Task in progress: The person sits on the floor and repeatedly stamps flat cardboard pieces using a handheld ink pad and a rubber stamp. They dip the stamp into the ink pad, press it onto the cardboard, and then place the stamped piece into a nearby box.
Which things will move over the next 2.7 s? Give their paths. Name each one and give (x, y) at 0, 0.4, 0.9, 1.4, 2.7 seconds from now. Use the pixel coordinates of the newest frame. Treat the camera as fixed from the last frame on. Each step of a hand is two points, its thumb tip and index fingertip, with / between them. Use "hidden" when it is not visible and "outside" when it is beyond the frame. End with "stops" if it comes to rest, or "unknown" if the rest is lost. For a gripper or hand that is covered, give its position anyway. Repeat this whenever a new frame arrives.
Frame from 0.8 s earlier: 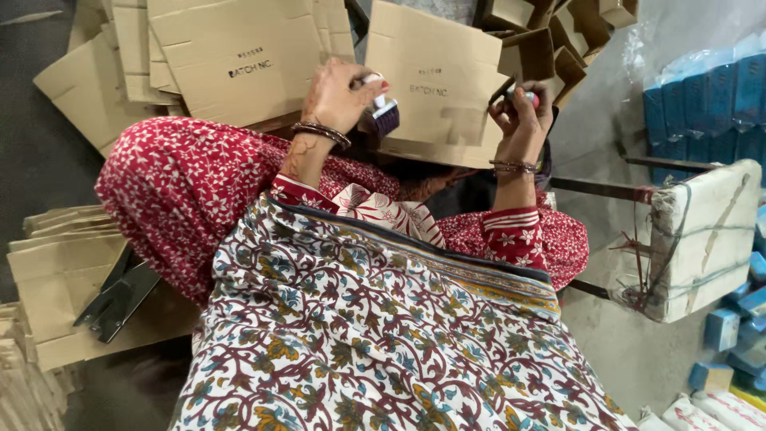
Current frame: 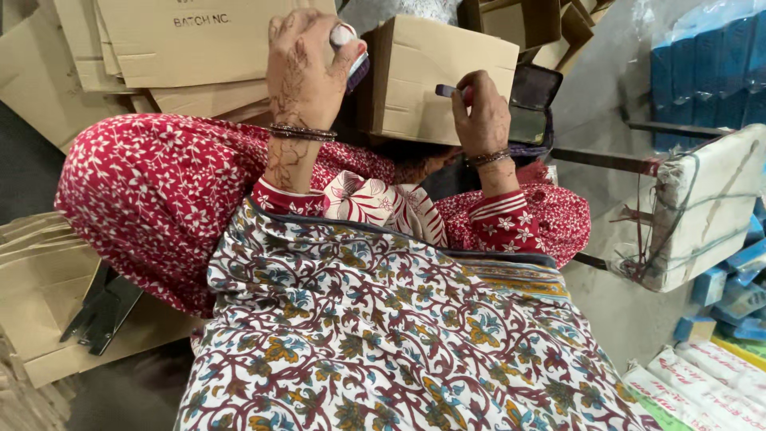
white-handled rubber stamp: (349, 53) (365, 58) (456, 64) (461, 69) (398, 110)
small red-handled stamp: (456, 92) (436, 96) (527, 94) (532, 113) (543, 78)
left hand: (361, 43)/(334, 21) (381, 60)/(362, 40) (467, 76)/(467, 49) (472, 64)/(482, 39) (410, 89)/(398, 77)
right hand: (454, 92)/(464, 86) (441, 95)/(447, 90) (523, 89)/(535, 89) (529, 104)/(539, 104) (555, 73)/(558, 72)

